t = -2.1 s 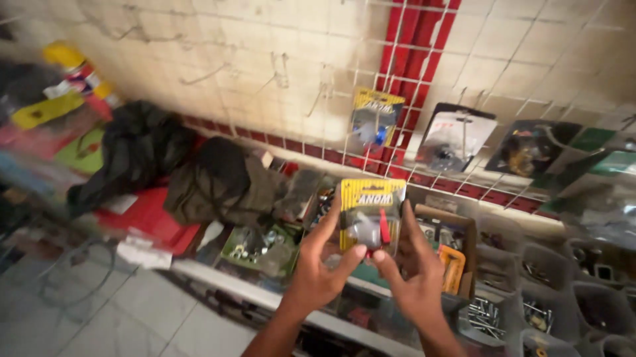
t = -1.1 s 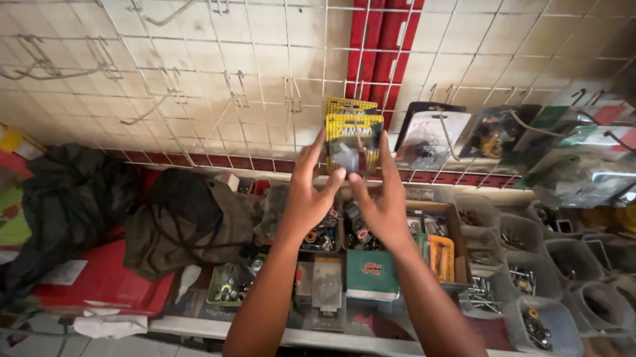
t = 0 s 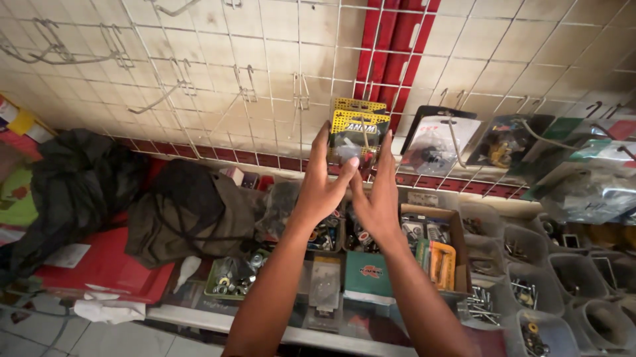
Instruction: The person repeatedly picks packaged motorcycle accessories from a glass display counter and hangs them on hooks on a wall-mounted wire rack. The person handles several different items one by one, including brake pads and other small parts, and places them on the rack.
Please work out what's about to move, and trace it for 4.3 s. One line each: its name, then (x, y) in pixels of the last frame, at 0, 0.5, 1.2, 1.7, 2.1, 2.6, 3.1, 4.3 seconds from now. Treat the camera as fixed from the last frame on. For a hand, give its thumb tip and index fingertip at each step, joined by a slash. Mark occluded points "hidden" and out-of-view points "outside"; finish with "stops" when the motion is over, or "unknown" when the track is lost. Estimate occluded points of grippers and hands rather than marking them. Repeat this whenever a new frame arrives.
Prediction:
left hand: (355, 160)/(329, 122) (343, 185)/(310, 148) outside outside unknown
right hand: (353, 170)/(394, 134) (362, 212)/(393, 174) outside outside outside unknown

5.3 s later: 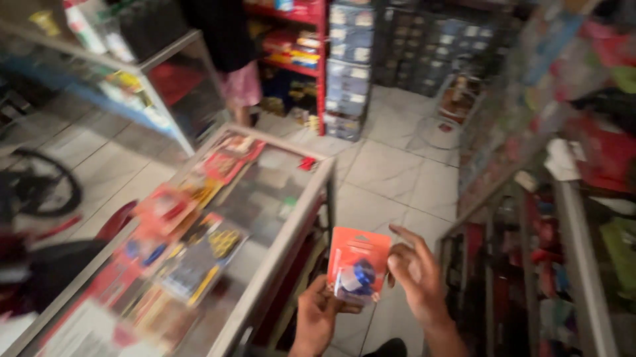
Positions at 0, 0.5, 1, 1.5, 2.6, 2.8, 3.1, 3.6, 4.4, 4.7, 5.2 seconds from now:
orange blister pack with blue and silver part: (358, 266) (482, 228) (628, 261) outside outside outside outside outside outside outside hidden
left hand: (344, 289)/(349, 282) (468, 254)/(456, 208) (610, 272)/(614, 226) outside outside outside outside outside outside outside (415, 240)/(415, 237)
right hand: (391, 258)/(391, 226) (497, 256)/(518, 220) (624, 283)/outside outside outside outside outside outside outside outside (478, 278)/(481, 269)

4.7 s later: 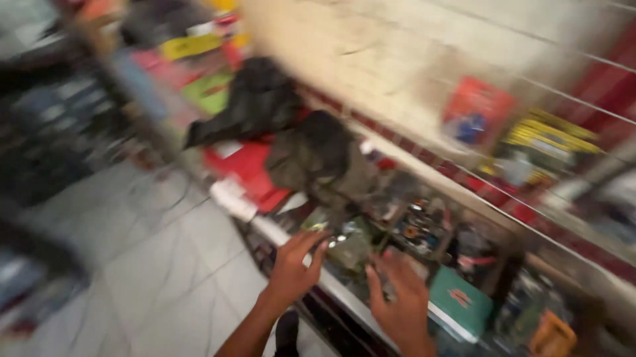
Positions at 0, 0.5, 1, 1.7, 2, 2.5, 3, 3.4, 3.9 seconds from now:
left hand: (324, 246)/(325, 234) outside outside unknown
right hand: (371, 270)/(375, 257) outside outside unknown

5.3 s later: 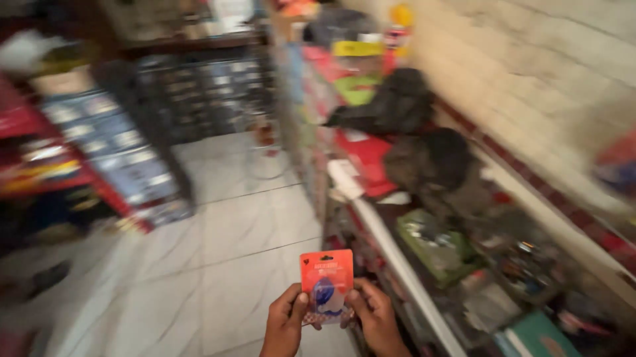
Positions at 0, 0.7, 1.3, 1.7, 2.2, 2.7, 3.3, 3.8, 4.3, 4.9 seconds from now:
orange blister pack with round blue cap: (327, 288) (506, 234) (593, 176) (600, 176) (619, 160) (622, 160) (618, 158) (630, 162) (630, 162) hidden
left hand: (305, 294)/(315, 297) (475, 216)/(481, 221) (559, 160)/(569, 166) (564, 164)/(572, 168) (587, 154)/(586, 150) (586, 155)/(585, 153) (577, 162)/(581, 149) (537, 185)/(546, 160) (396, 258)/(394, 255) outside
right hand: (352, 292)/(342, 289) (522, 267)/(518, 258) (612, 213)/(602, 205) (611, 208)/(624, 199) (568, 189)/(627, 157) (580, 196)/(625, 160) (569, 193)/(621, 156) (553, 212)/(610, 183) (421, 281)/(424, 269) (319, 344)/(314, 329)

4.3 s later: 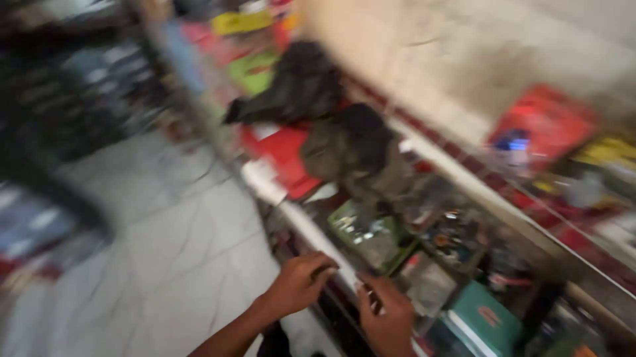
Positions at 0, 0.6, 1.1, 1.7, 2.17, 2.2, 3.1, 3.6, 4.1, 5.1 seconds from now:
left hand: (331, 270)/(328, 266) outside outside unknown
right hand: (360, 289)/(361, 274) outside outside outside unknown

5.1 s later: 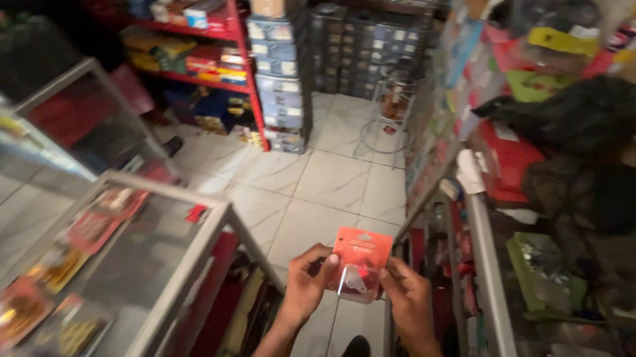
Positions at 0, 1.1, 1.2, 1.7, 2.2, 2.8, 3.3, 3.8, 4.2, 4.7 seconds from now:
orange blister pack with red and silver part: (359, 265) outside outside outside outside outside outside outside outside hidden
left hand: (334, 258)/(340, 262) outside outside outside outside outside outside outside outside (431, 196)/(437, 191)
right hand: (382, 271)/(374, 259) outside outside outside outside outside outside outside outside (469, 241)/(474, 235)

